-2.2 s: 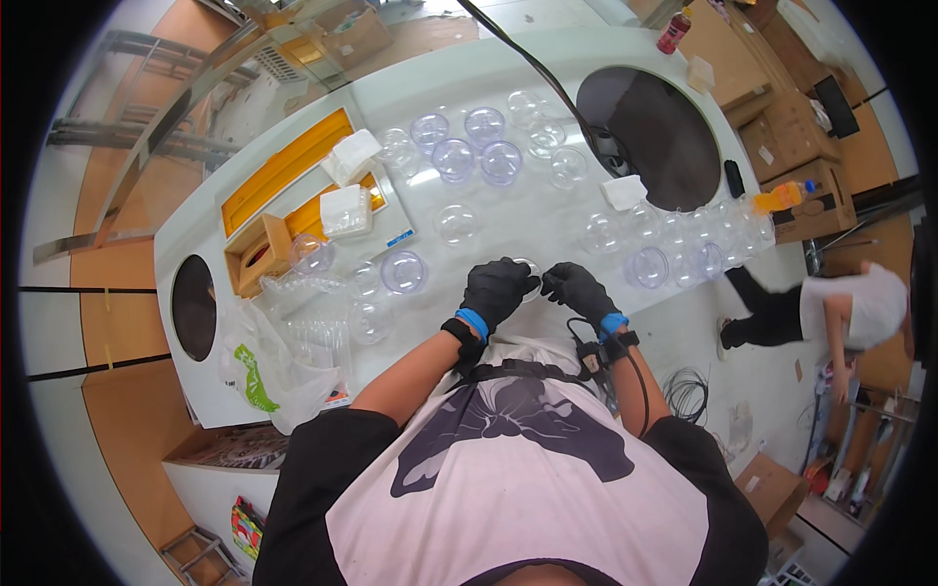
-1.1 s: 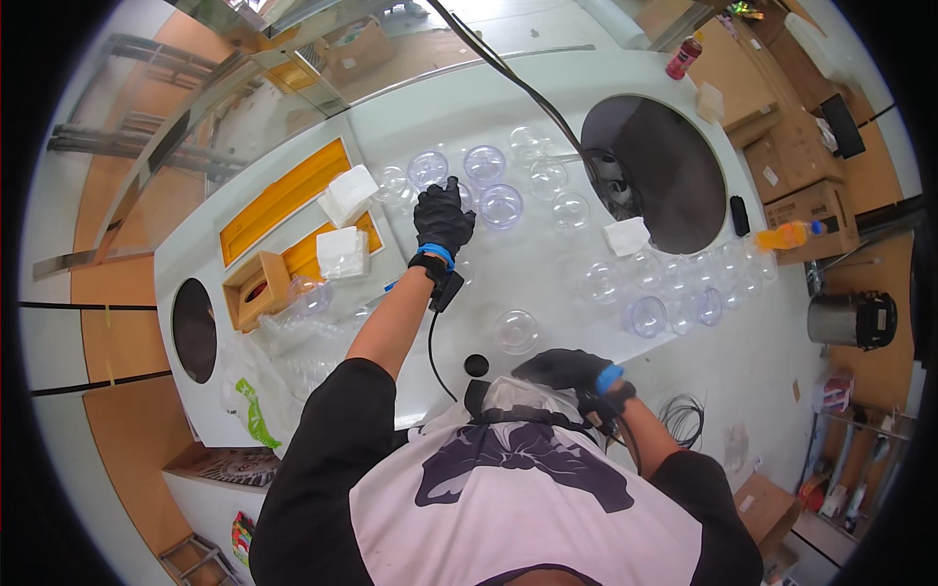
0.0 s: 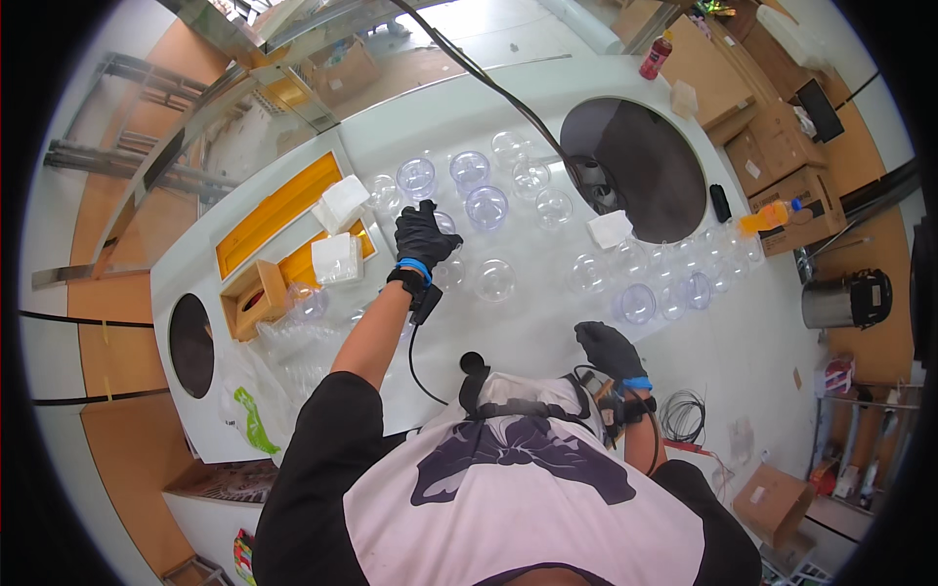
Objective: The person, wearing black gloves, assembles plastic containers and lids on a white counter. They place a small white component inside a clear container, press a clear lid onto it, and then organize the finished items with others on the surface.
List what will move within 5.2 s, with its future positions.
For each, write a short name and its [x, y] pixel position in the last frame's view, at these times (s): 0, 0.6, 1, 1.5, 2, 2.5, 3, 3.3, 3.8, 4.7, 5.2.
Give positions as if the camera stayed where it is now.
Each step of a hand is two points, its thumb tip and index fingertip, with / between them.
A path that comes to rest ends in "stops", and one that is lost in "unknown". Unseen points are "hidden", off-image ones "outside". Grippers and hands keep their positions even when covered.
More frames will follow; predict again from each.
purple-tinted plastic cup with lid: [438, 229] [500, 327] [493, 330] [492, 327] [492, 328] [494, 329] [492, 331] [493, 329] [494, 329] [443, 291] [443, 291]
left hand: [457, 240]/[430, 209] [504, 349]/[509, 305] [502, 352]/[509, 313] [500, 337]/[485, 321] [503, 328]/[490, 321] [495, 333]/[483, 326] [500, 343]/[489, 334] [503, 330]/[490, 325] [503, 328]/[491, 325] [407, 208]/[387, 182] [404, 208]/[390, 182]
right hand: [583, 336]/[580, 334] [569, 336]/[568, 330] [540, 330]/[541, 332] [506, 307]/[519, 311] [550, 314]/[529, 298] [525, 318]/[519, 313] [529, 315]/[511, 308] [536, 306]/[523, 291] [524, 313]/[515, 305] [540, 325]/[535, 315] [560, 341]/[556, 335]

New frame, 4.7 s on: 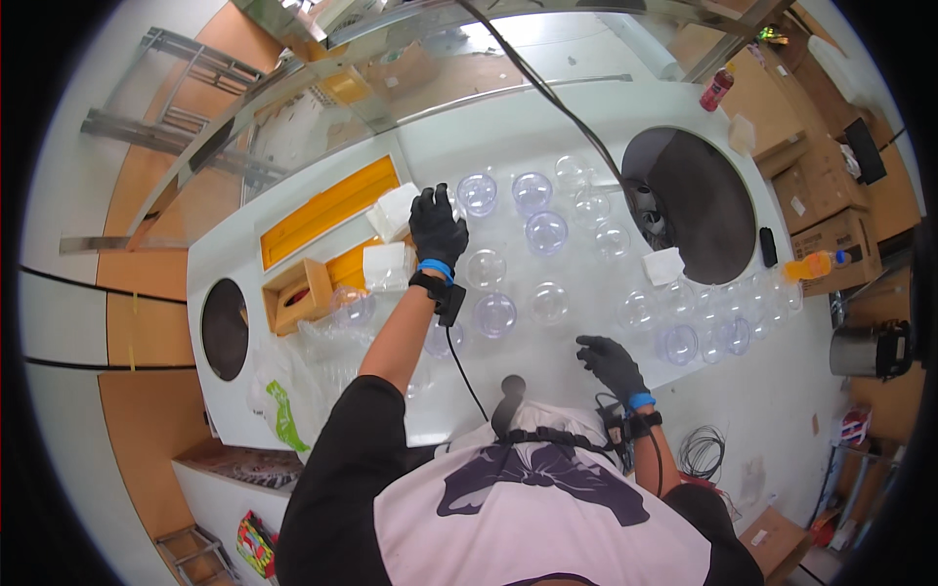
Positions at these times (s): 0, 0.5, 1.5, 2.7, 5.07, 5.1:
clear plastic cup with lid: hidden hidden [428, 231] [549, 368] stops
white tissue pack: [393, 212] [393, 212] [408, 210] [411, 223] stops
left hand: [465, 223]/[447, 195] [460, 222]/[448, 194] [442, 244]/[413, 211] [520, 379]/[546, 351] [547, 380]/[539, 369] [546, 380]/[539, 369]
right hand: [585, 355]/[581, 344] [602, 372]/[599, 365] [597, 369]/[595, 371] [585, 356]/[585, 353] [595, 358]/[574, 350] [593, 358]/[574, 350]

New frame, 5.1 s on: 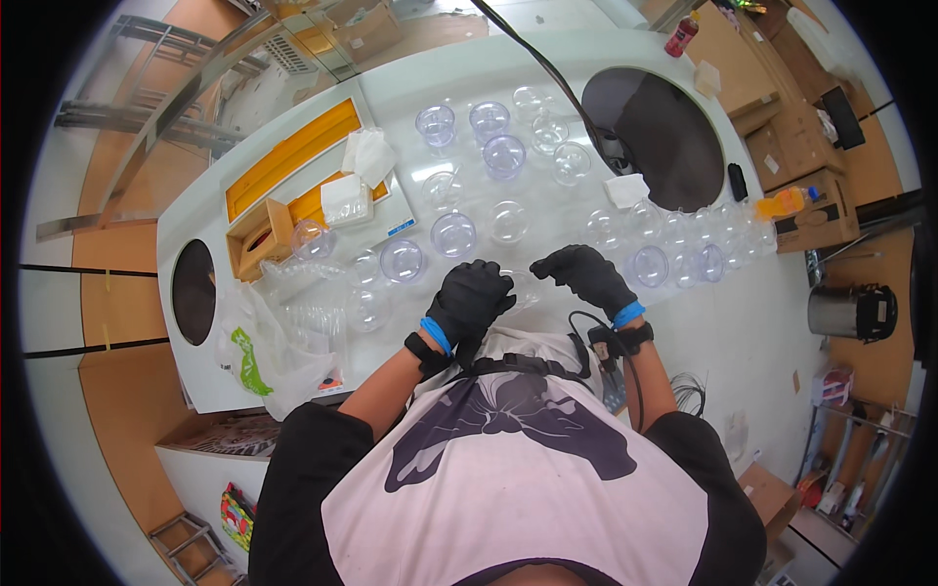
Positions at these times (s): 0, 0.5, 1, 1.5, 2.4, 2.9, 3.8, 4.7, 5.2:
clear plastic cup with lid: [511, 289] [517, 285] [520, 288] [512, 289] [515, 290] [522, 288] [544, 214] stops
purple-tinted plastic cup with lid: [503, 157] [503, 157] [503, 157] [503, 157] [503, 157] [503, 157] [503, 157] [493, 153] [524, 290]
left hand: [509, 302]/[501, 292] [524, 298]/[514, 288] [517, 310]/[501, 306] [512, 308]/[497, 304] [522, 294]/[510, 285] [516, 302]/[509, 286] [527, 191]/[513, 187] [512, 165]/[482, 140] [530, 315]/[539, 270]
right hand: [557, 279]/[537, 271] [550, 250]/[543, 240] [525, 259]/[529, 257] [501, 264]/[507, 258] [512, 260]/[517, 264] [538, 274]/[543, 280] [540, 261]/[535, 260] [673, 299]/[659, 295] [616, 301]/[602, 307]

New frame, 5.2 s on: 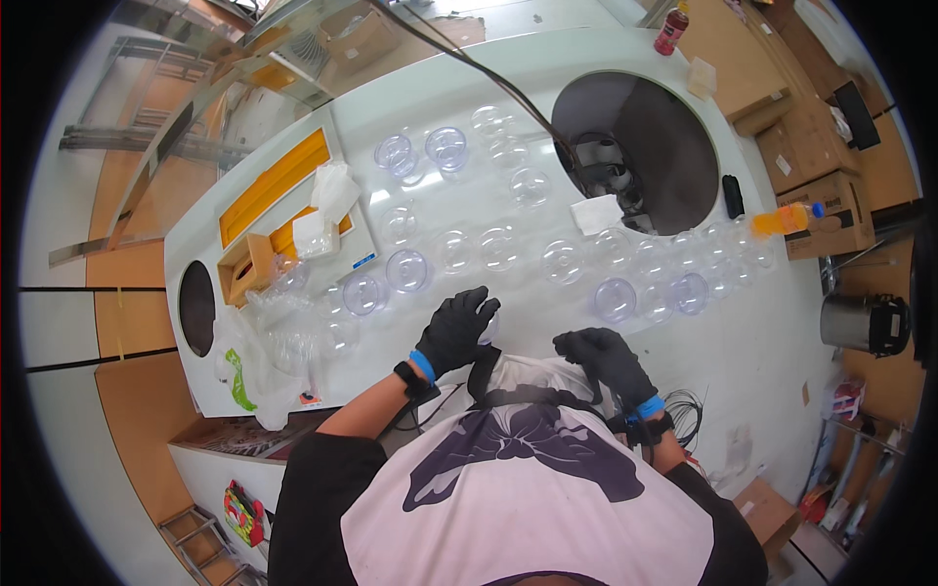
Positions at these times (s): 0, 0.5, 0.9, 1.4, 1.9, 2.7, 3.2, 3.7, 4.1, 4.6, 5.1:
purple-tinted plastic cup with lid: [482, 322] [480, 307] [487, 305] [489, 306] [490, 305] [480, 304] stops
left hand: [489, 347]/[497, 302] [490, 332]/[473, 273] [492, 329]/[472, 273] [491, 333]/[485, 269] [490, 332]/[487, 274] [463, 307]/[472, 294] [459, 306]/[465, 294] [489, 296]/[493, 281] [488, 322]/[486, 300] [468, 354]/[475, 348] [483, 362]/[488, 357]
right hand: [570, 340]/[558, 343] [503, 296]/[506, 288] [480, 283]/[488, 281] [483, 284]/[497, 284] [490, 287]/[493, 282] [503, 295]/[495, 282] [504, 279]/[506, 267] [504, 283]/[515, 289] [501, 285]/[509, 283] [506, 282]/[511, 285] [510, 284]/[516, 288]

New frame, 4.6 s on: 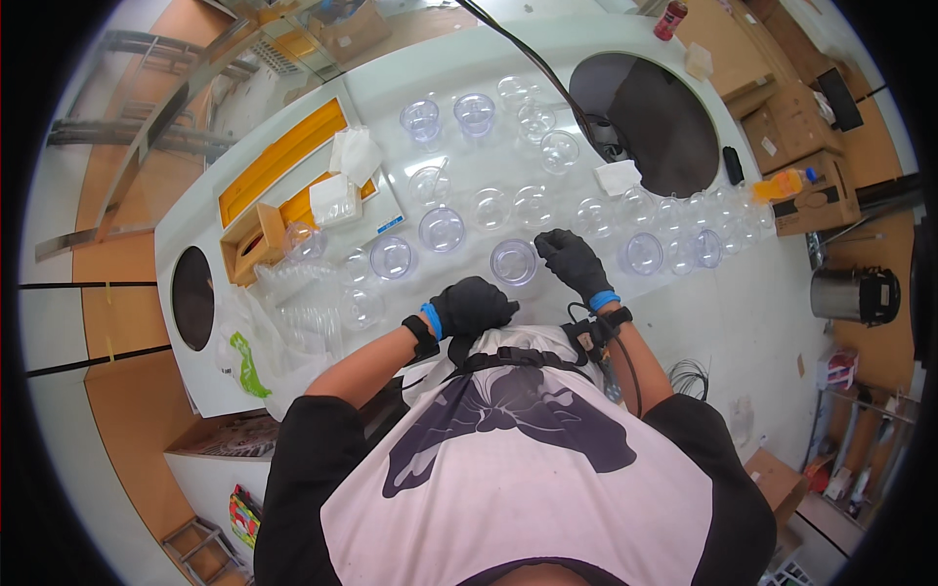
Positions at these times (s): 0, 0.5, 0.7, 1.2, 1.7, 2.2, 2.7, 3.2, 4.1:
purple-tinted plastic cup with lid: [513, 262] [513, 262] [513, 262] [513, 262] [517, 262] [518, 262] [515, 261] [517, 261] [424, 202]
left hand: [501, 318]/[507, 312] [512, 328]/[516, 323] [506, 328]/[511, 324] [503, 312]/[509, 304] [516, 256]/[511, 250] [522, 258]/[516, 253] [518, 260]/[513, 258] [519, 261]/[507, 253] [444, 231]/[416, 170]
right hand: [537, 242]/[539, 247] [539, 246]/[543, 251] [537, 246]/[540, 247] [539, 244]/[539, 252] [533, 239]/[535, 246] [528, 242]/[533, 247] [529, 247]/[528, 241] [533, 253]/[521, 236] [558, 252]/[549, 262]

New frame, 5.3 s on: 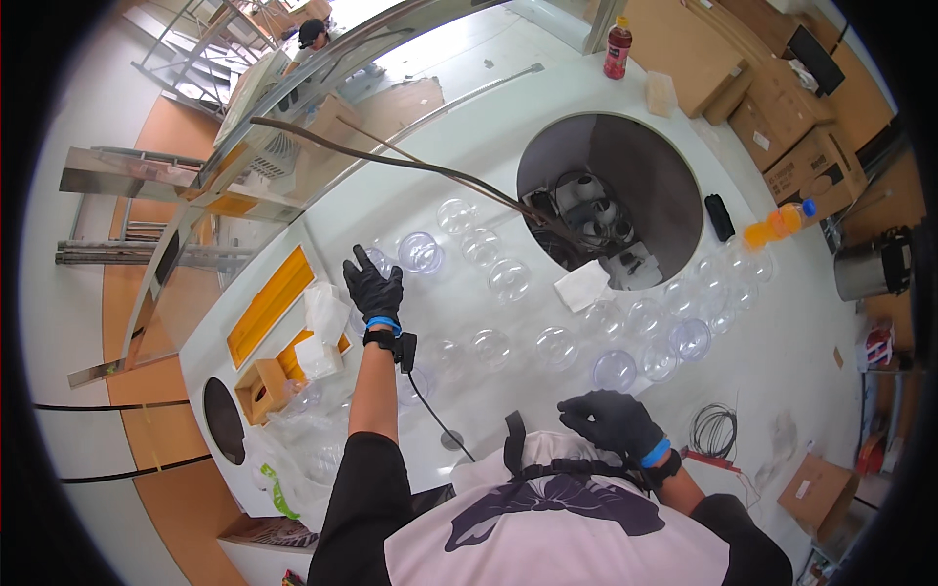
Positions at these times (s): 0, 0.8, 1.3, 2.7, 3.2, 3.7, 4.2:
purple-tinted plastic cup with lid: [374, 265] [367, 292] [492, 418] [485, 409] stops
left hand: [396, 271]/[354, 245] [393, 287]/[355, 260] [504, 428]/[503, 387] [489, 408]/[483, 406] stops
right hand: [567, 422]/[566, 409] [586, 420]/[585, 411] [523, 395]/[527, 385] [525, 393]/[515, 384] [516, 422]/[512, 422] [515, 421]/[508, 420] [506, 407]/[510, 405]

